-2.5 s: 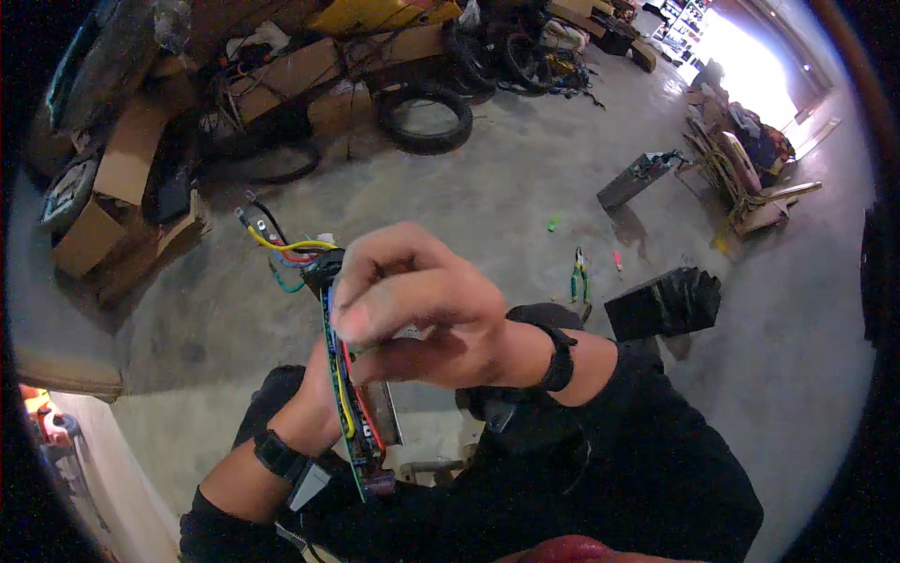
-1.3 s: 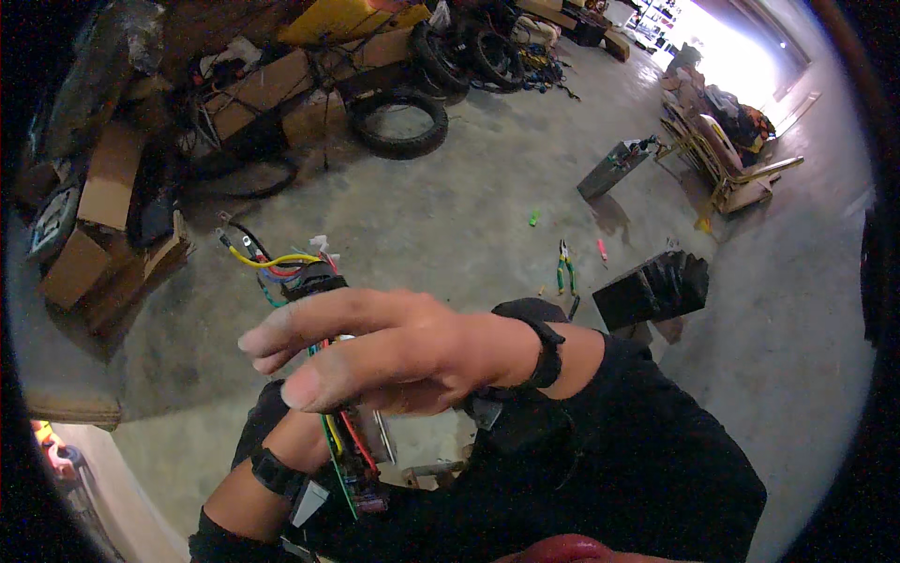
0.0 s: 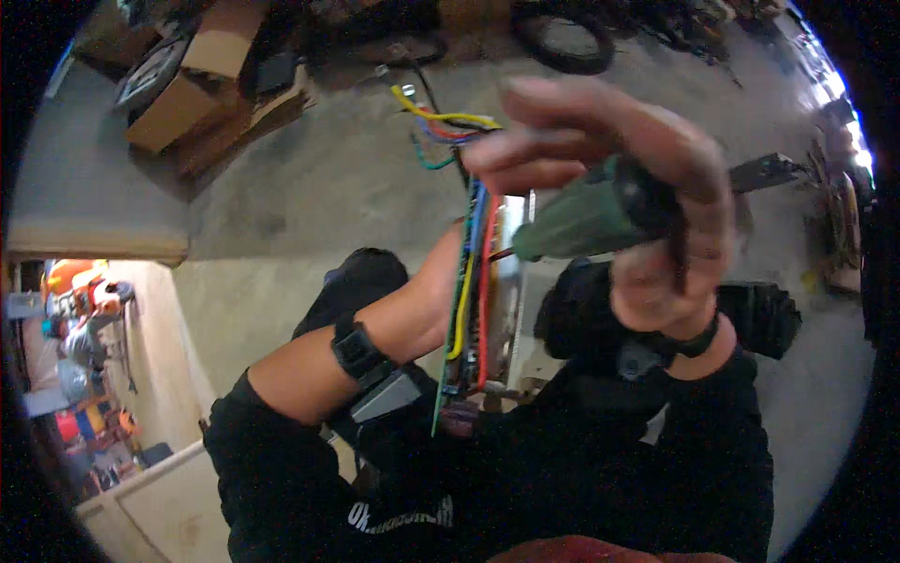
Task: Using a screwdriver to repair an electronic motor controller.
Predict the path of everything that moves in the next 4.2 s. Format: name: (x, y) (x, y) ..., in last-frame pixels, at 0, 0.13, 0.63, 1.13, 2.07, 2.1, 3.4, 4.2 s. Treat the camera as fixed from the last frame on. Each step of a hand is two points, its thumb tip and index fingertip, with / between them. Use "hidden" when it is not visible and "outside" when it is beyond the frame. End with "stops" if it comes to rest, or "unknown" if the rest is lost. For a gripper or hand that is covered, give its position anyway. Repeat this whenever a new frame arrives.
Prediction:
green-handled screwdriver: (584, 218) (578, 239) (560, 198) (530, 200) (534, 171) (532, 171) (545, 227) (555, 228)
left hand: (535, 220)/(568, 225) (535, 214)/(570, 223) (522, 207)/(562, 232) (512, 203)/(545, 220) (523, 207)/(556, 230) (525, 208)/(559, 233) (534, 214)/(568, 237) (537, 202)/(570, 225)
right hand: (602, 333)/(605, 154) (615, 303)/(624, 134) (546, 234)/(560, 98) (509, 246)/(514, 122) (519, 222)/(489, 120) (523, 227)/(491, 120) (516, 263)/(513, 171) (542, 283)/(549, 180)

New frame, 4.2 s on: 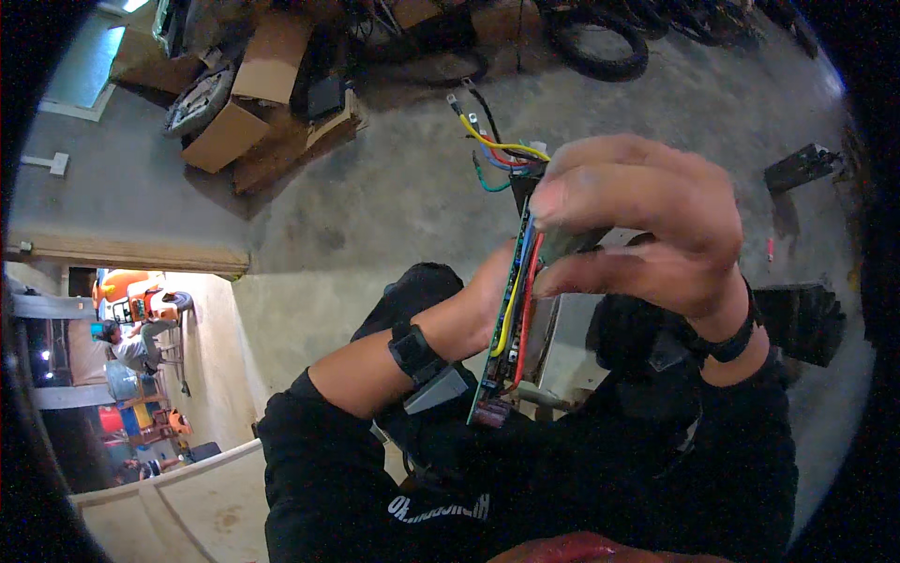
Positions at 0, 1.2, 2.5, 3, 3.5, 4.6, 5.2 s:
motor controller circuit board with colored wires: (519, 291) (518, 286) (514, 285) (517, 291) (510, 277) (505, 276) (499, 280)
green-handled screwdriver: (565, 242) (569, 220) (547, 216) (549, 248) (542, 217) (533, 208) (526, 207)
left hand: (569, 217)/(604, 238) (559, 218)/(598, 240) (557, 227)/(596, 242) (561, 229)/(595, 236) (555, 200)/(593, 214) (543, 216)/(582, 230) (539, 217)/(577, 234)
right hand: (559, 291)/(554, 202) (587, 282)/(567, 146) (543, 273)/(517, 147) (545, 292)/(524, 215) (556, 255)/(529, 150) (524, 240)/(511, 153) (515, 245)/(495, 155)

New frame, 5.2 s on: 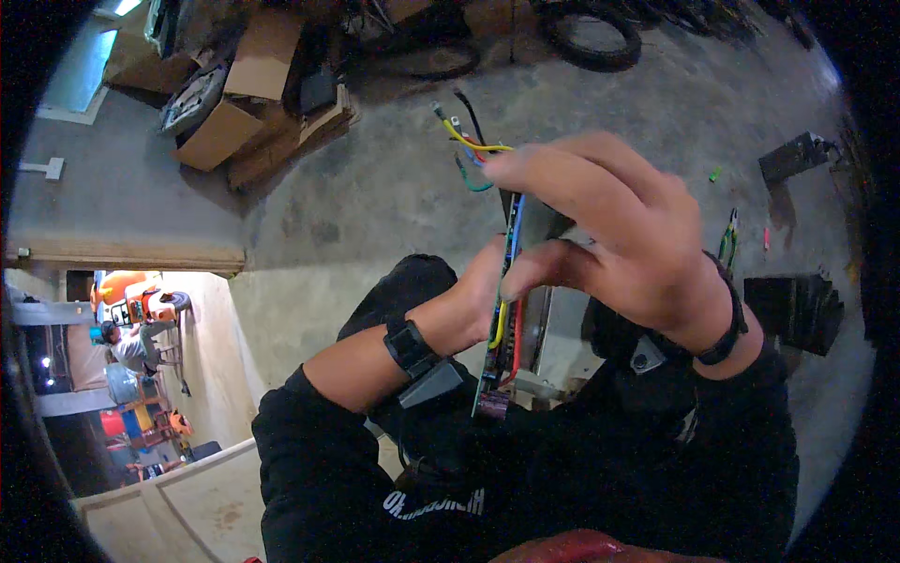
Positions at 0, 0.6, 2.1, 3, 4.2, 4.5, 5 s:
motor controller circuit board with colored wires: (508, 284) (485, 269) (433, 259) (485, 228) (516, 239) stops
green-handled screwdriver: (543, 222) (552, 171) (561, 257) (595, 217) (551, 218) (552, 220) (549, 226)
left hand: (548, 223)/(584, 238) (512, 211)/(538, 237) (402, 210)/(437, 219) (475, 167)/(505, 200) (494, 176)/(524, 184) stops
right hand: (530, 258)/(514, 171) (549, 181)/(552, 95) (557, 248)/(563, 245) (546, 147)/(544, 140) (543, 225)/(539, 205) (531, 233)/(530, 204) (538, 234)/(531, 211)

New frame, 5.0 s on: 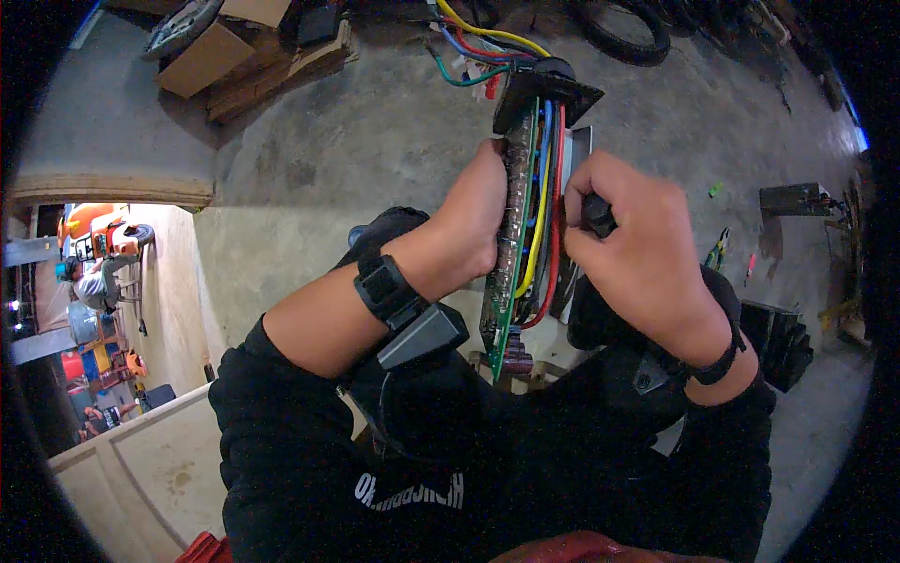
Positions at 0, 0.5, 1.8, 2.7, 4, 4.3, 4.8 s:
green-handled screwdriver: (596, 218) (590, 219) (687, 140) (673, 147) (666, 185) (689, 187) (664, 166)
left hand: (517, 141)/(555, 156) (515, 139)/(554, 160) (560, 130)/(596, 151) (570, 152)/(607, 171) (589, 163)/(615, 177) (581, 169)/(607, 178) (579, 166)/(613, 190)
right hand: (580, 224)/(581, 195) (584, 219)/(579, 195) (711, 162)/(786, 65) (709, 155)/(761, 47) (673, 244)/(713, 89) (709, 245)/(742, 43) (621, 242)/(666, 85)

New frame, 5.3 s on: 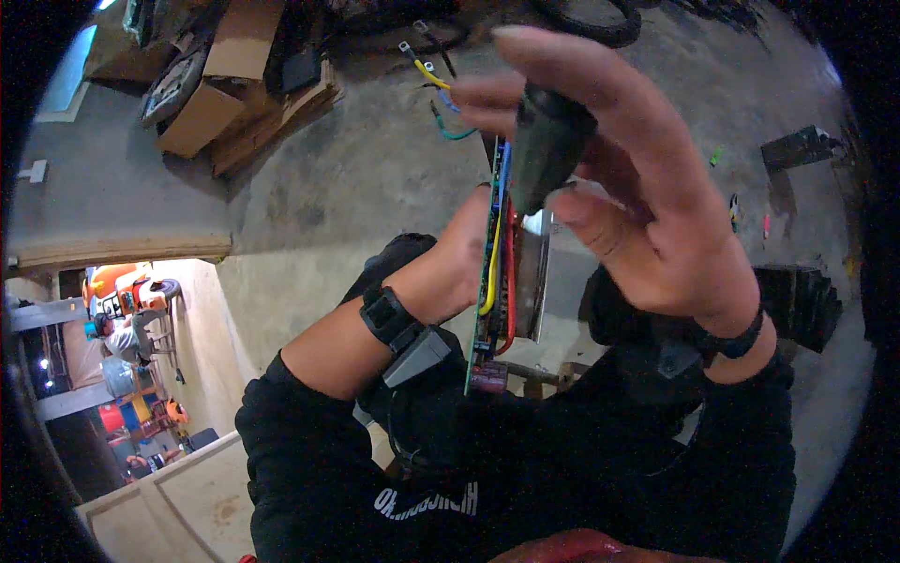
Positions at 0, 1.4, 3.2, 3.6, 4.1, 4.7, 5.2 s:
motor controller circuit board with colored wires: (506, 251) (504, 282) (521, 271) (521, 298) (513, 269) (517, 287) (513, 291)
green-handled screwdriver: (544, 152) (525, 215) (604, 245) (590, 247) (607, 200) (594, 222) (578, 259)
left hand: (539, 166)/(580, 177) (535, 190)/(560, 198) (563, 202)/(597, 224) (559, 195)/(604, 208) (557, 207)/(598, 221) (555, 216)/(589, 232) (546, 213)/(586, 215)
right hand: (536, 225)/(498, 103) (530, 258)/(512, 155) (586, 255)/(553, 151) (568, 303)/(566, 200) (582, 234)/(589, 119) (565, 267)/(575, 164) (573, 279)/(562, 187)

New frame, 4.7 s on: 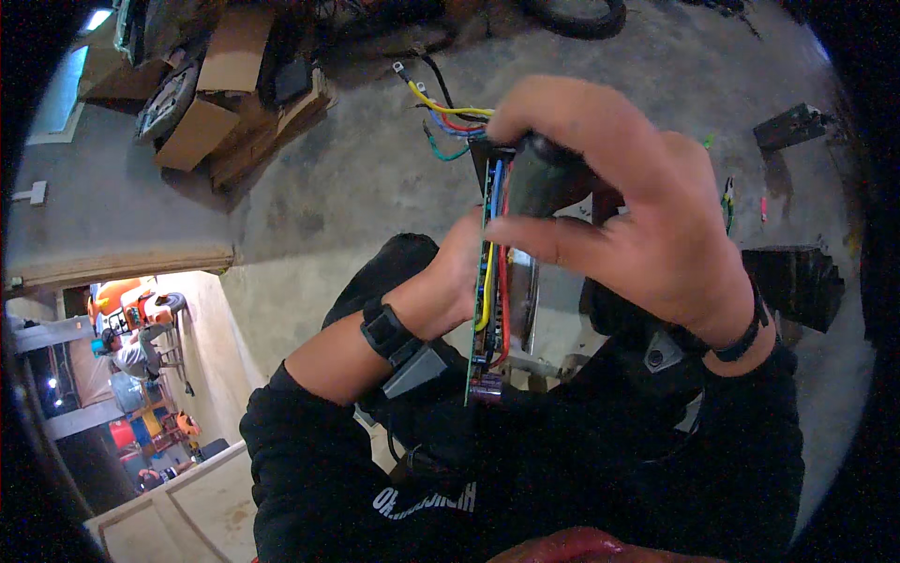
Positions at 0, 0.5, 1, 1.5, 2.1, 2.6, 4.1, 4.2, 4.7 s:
motor controller circuit board with colored wires: (496, 265) (495, 271) (498, 267) (506, 269) (505, 261) (478, 269) (500, 273) (505, 273) (463, 236)
green-handled screwdriver: (541, 183) (530, 219) (549, 217) (564, 210) (563, 207) (543, 214) (555, 247) (560, 249) (639, 77)
left hand: (527, 194)/(564, 209) (521, 194)/(562, 194) (536, 189)/(583, 205) (523, 205)/(553, 211) (537, 182)/(586, 193) (503, 193)/(552, 203) (516, 203)/(556, 218) (514, 206)/(554, 216) (446, 172)/(486, 195)
right hand: (523, 230)/(512, 131) (535, 243)/(499, 150) (551, 250)/(525, 177) (530, 237)/(555, 179) (564, 226)/(501, 146) (542, 245)/(535, 175) (569, 281)/(559, 214) (556, 281)/(561, 215) (635, 37)/outside

